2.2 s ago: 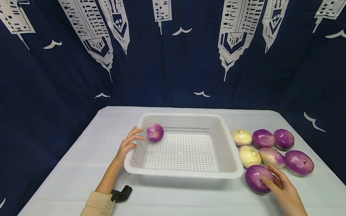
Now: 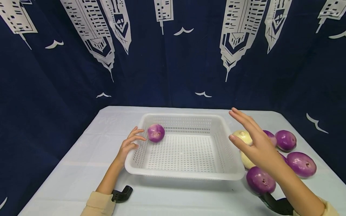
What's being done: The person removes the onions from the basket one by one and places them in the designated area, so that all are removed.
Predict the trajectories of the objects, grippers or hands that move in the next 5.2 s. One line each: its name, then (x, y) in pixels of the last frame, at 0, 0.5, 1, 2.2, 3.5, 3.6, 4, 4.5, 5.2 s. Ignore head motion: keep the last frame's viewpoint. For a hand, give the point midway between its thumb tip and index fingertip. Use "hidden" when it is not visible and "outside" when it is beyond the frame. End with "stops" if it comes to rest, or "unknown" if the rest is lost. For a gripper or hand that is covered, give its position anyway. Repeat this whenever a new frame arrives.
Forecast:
purple onion: (156, 133) (156, 133) (156, 133) (156, 133) (156, 134) (156, 134) (156, 140) (159, 141) (165, 136)
right hand: (233, 124) (210, 113) (192, 106) (160, 114) (158, 130) (157, 130) (155, 137) (157, 139) (164, 134)

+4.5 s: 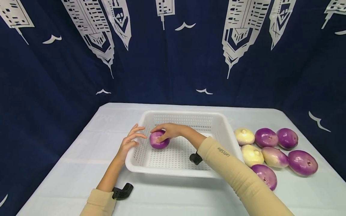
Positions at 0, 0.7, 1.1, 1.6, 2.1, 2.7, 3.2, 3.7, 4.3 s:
purple onion: (159, 139) (166, 134) (172, 125) (186, 113) (208, 109) (237, 118) (258, 130) (277, 147) (288, 167)
right hand: (158, 137) (165, 132) (172, 122) (189, 107) (213, 102) (244, 111) (266, 125) (285, 141) (298, 157)

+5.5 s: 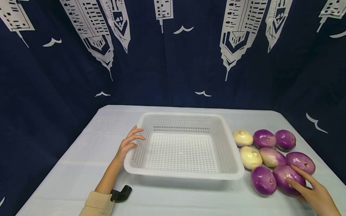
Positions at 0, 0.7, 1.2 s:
right hand: (295, 171) (301, 167) (300, 154)

